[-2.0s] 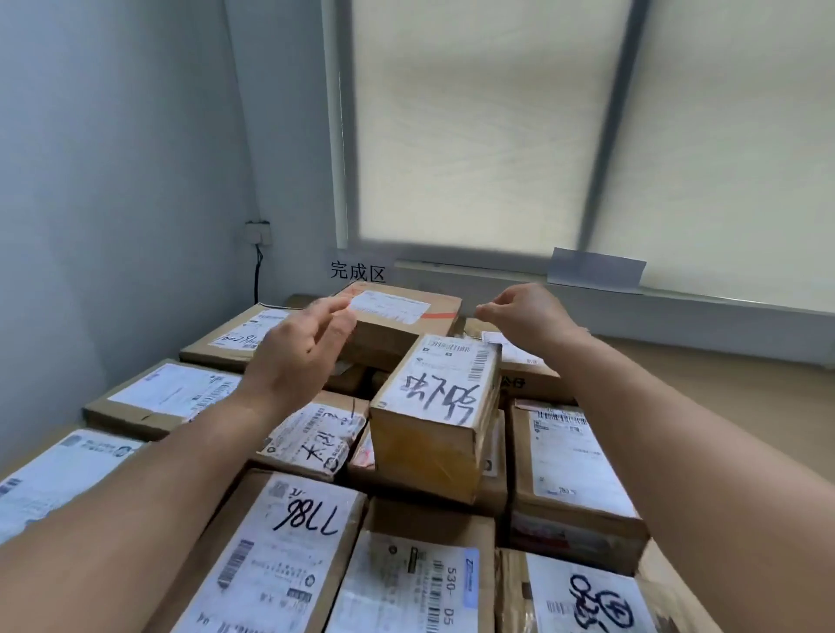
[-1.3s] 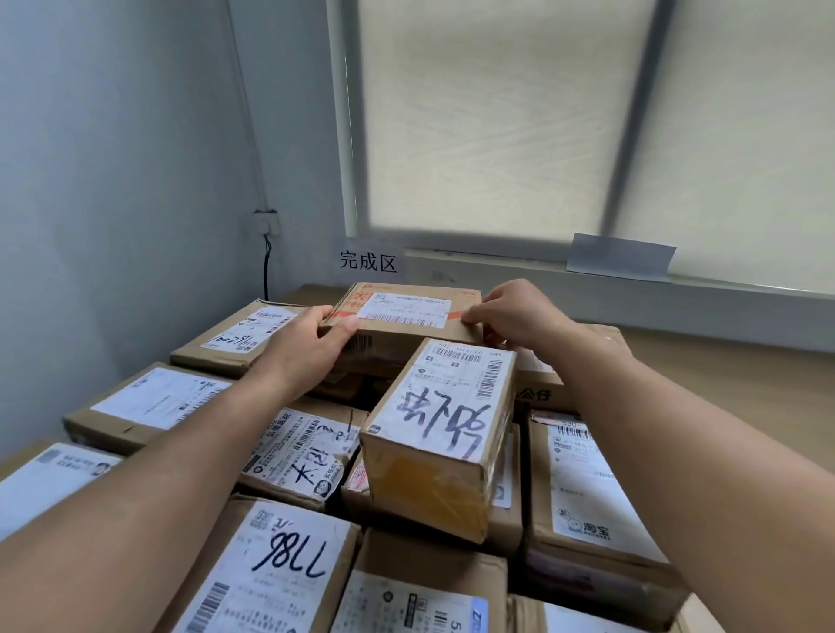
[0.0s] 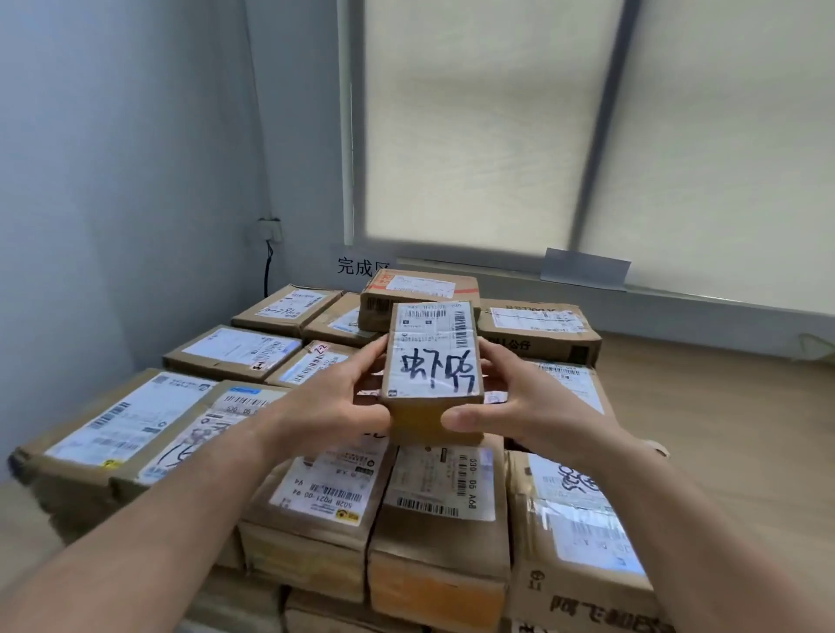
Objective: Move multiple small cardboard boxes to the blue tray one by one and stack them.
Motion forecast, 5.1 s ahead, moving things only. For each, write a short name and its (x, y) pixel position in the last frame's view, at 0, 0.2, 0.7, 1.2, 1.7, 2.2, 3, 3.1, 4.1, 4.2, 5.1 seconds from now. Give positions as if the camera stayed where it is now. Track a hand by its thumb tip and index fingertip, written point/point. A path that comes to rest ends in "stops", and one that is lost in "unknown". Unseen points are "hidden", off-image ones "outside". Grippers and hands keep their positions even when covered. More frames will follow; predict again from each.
tall taped box with bold handwriting: (433, 368) (385, 337) (354, 334) stops
left hand: (392, 416)/(403, 327) (371, 379)/(365, 303) (331, 365)/(330, 307) (345, 363)/(295, 302) (563, 475)/(498, 406) outside outside outside outside outside outside
right hand: (435, 427)/(452, 338) (398, 386)/(403, 317) (364, 376)/(385, 320) (408, 385)/(421, 342) (645, 456)/(634, 411) outside outside outside outside outside outside

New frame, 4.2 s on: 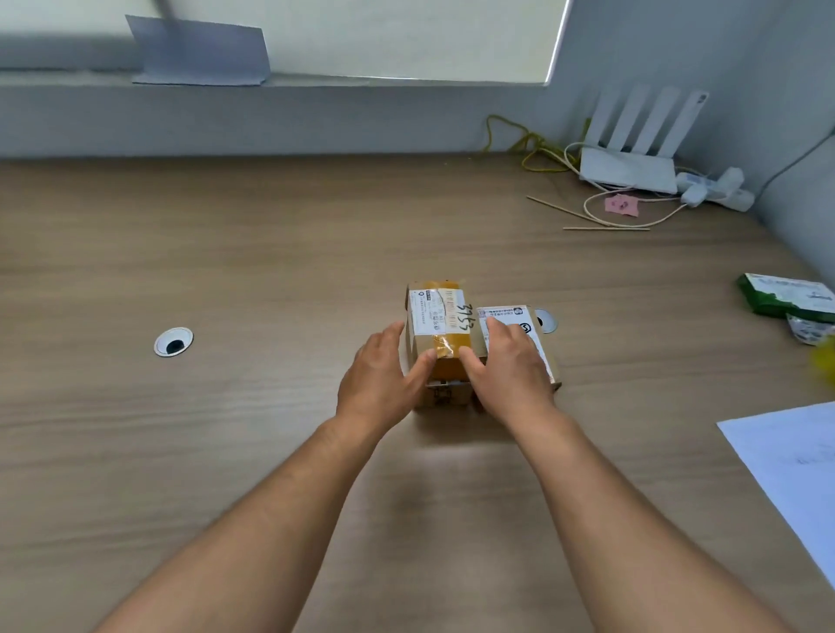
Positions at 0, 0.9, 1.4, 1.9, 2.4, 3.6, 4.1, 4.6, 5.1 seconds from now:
small box with yellow tape: (442, 326) (439, 352) (434, 462) (323, 560) outside hidden hidden hidden hidden
left hand: (429, 347)/(396, 314) (428, 402)/(406, 348) (416, 545)/(376, 467) outside/(94, 624) outside unknown
right hand: (463, 341)/(490, 313) (465, 404)/(475, 349) (477, 538)/(487, 456) outside/(395, 540) outside unknown

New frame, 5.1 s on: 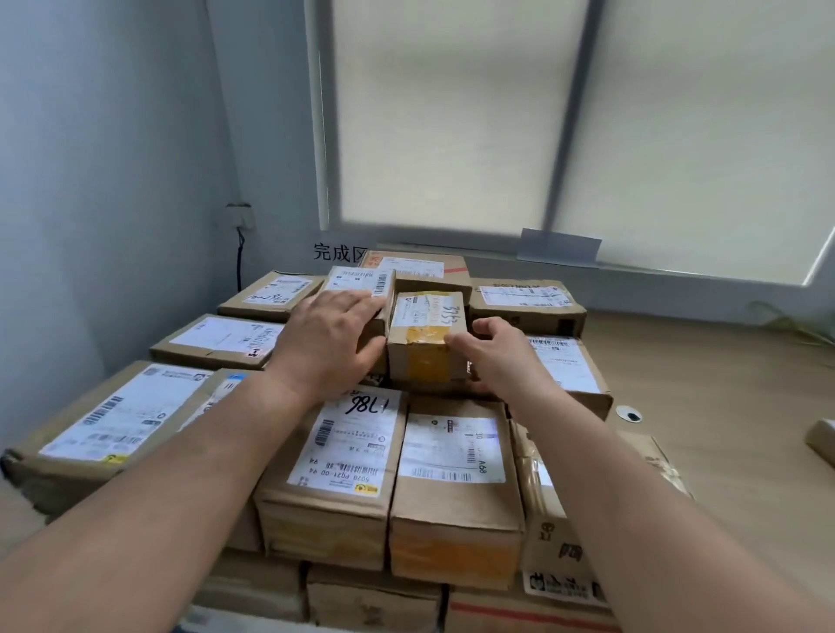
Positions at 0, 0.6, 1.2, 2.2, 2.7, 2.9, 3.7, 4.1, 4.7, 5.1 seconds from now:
small box with yellow tape: (428, 334) (429, 339) (411, 329) stops
small narrow box with white label marked 3753: (823, 441) (823, 441) (823, 441) (823, 441) (823, 441) (823, 441) (823, 441) (823, 441) (823, 441) outside
left hand: (386, 332)/(385, 287) (391, 324)/(386, 282) (545, 325)/(535, 266) outside outside outside outside outside outside outside
right hand: (443, 331)/(468, 318) (442, 364)/(469, 305) (581, 341)/(595, 294) outside outside outside outside outside outside outside

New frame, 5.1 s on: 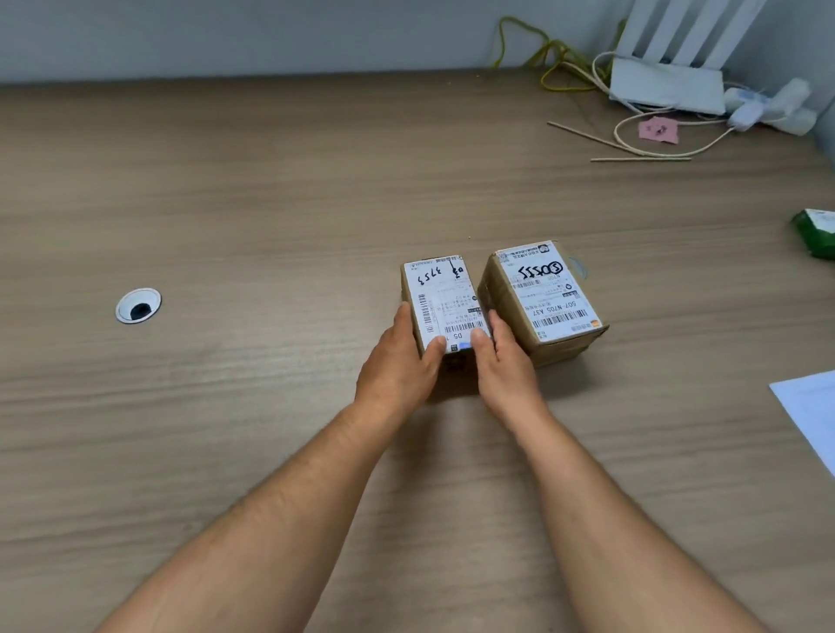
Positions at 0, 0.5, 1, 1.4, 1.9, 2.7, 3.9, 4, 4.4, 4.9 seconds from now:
small narrow box with white label marked 3753: (444, 311) (434, 353) (341, 494) (180, 618) outside hidden hidden hidden hidden hidden
left hand: (440, 336)/(416, 300) (412, 407)/(402, 338) (297, 591)/(268, 478) outside outside unknown
right hand: (474, 327)/(484, 307) (448, 409)/(466, 345) (362, 599)/(380, 500) outside/(216, 632) outside unknown

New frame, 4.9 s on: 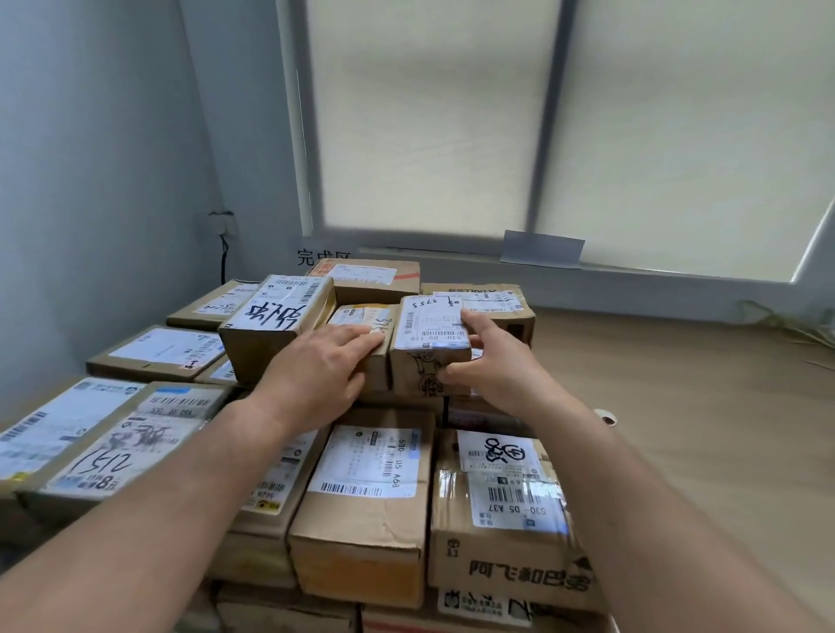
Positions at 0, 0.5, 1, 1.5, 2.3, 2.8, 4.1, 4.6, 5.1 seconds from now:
left hand: (371, 362)/(389, 314) (384, 364)/(380, 301) (448, 377)/(416, 312) (817, 512)/(716, 432) outside outside outside outside outside
right hand: (436, 372)/(459, 304) (444, 380)/(479, 310) (527, 369)/(539, 308) outside outside outside outside outside outside

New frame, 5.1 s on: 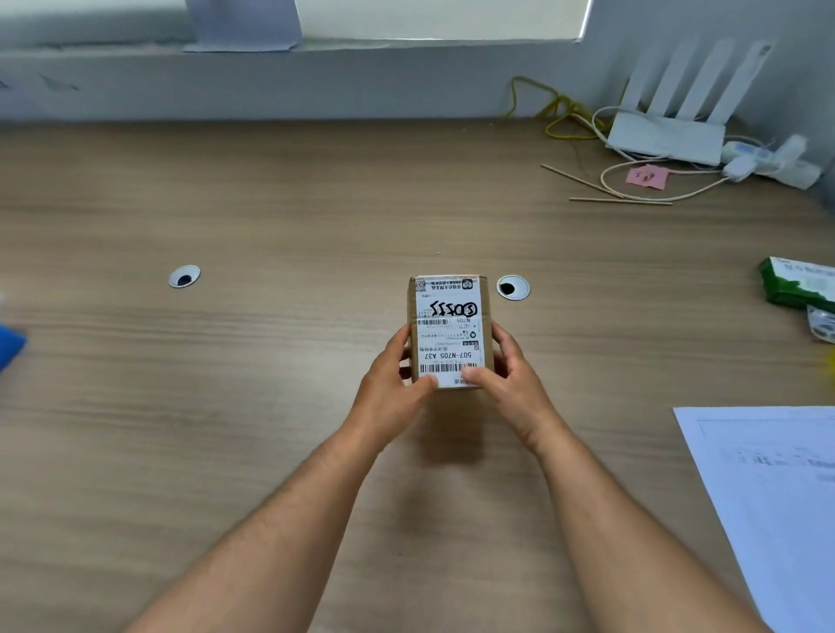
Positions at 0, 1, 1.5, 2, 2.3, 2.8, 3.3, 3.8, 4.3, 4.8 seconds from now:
small box with white label marked 0555: (450, 330) (187, 390) outside outside outside outside outside outside outside outside
left hand: (435, 378)/(427, 319) (172, 465)/(137, 380) outside outside outside outside outside outside outside outside
right hand: (462, 374)/(479, 318) (225, 469)/(235, 357) outside outside outside outside outside outside outside outside

